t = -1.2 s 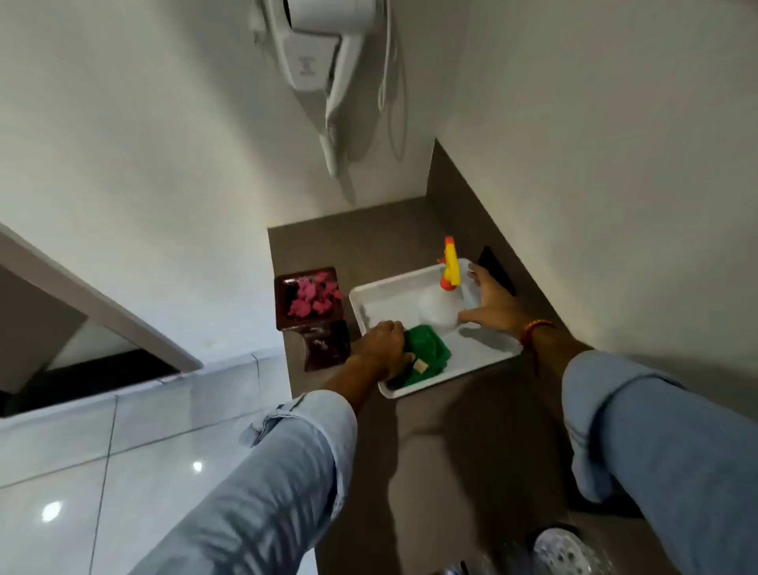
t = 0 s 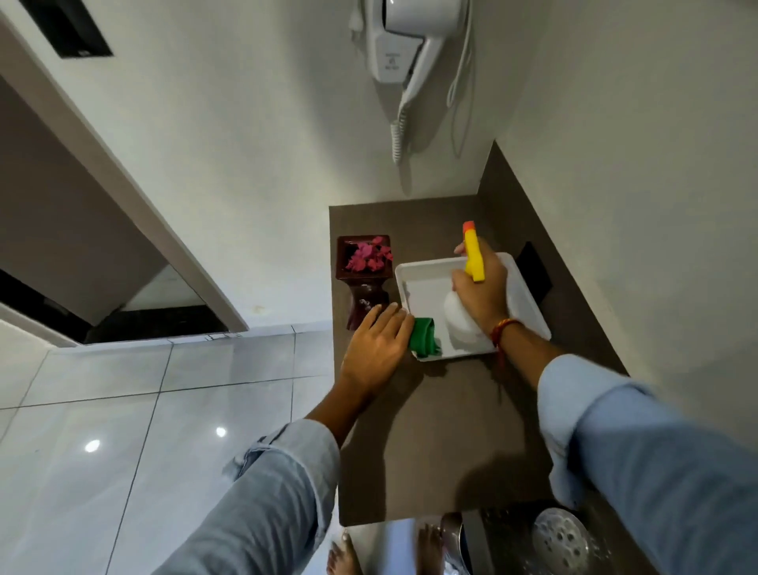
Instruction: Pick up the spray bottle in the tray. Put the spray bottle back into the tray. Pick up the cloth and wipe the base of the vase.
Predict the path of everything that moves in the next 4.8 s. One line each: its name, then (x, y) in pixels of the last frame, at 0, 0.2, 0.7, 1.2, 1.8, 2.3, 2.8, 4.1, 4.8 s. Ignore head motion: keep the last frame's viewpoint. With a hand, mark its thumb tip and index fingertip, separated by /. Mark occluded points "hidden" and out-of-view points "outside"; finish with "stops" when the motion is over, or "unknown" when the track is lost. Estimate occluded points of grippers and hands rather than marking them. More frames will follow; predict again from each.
white spray bottle with yellow nozzle: (467, 302) (430, 369) (398, 414) (466, 303) stops
green cloth: (419, 337) (370, 362) (333, 374) (357, 332) (367, 316) (386, 339) (386, 307) (371, 307) (382, 310)
left hand: (400, 347)/(402, 317) (347, 383)/(348, 348) (305, 405)/(307, 371) (326, 354)/(335, 321) (354, 332)/(352, 302) (335, 270)/(323, 230) (348, 272)/(349, 233) stops
right hand: (461, 272)/(460, 248) (418, 324)/(414, 317) (387, 360)/(380, 370) (463, 262)/(471, 241) (409, 328)/(443, 315) (398, 326)/(394, 323) (386, 301)/(401, 297) (351, 314)/(375, 305) (375, 316)/(382, 316)

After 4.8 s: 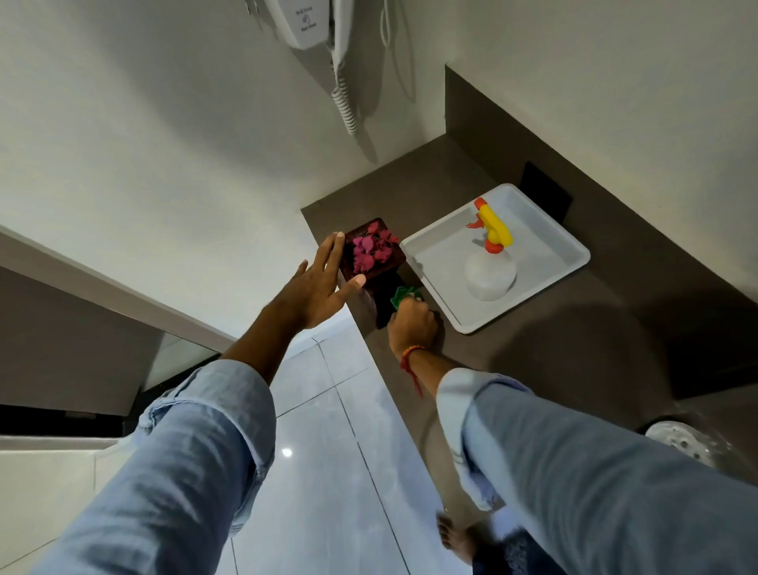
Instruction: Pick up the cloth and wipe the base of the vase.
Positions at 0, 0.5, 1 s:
green cloth: (406, 299) (369, 338) (477, 282)
left hand: (361, 277)/(340, 236) (361, 278)/(340, 237) (450, 276)/(444, 252)
right hand: (402, 308)/(409, 305) (367, 343)/(377, 341) (477, 270)/(483, 264)

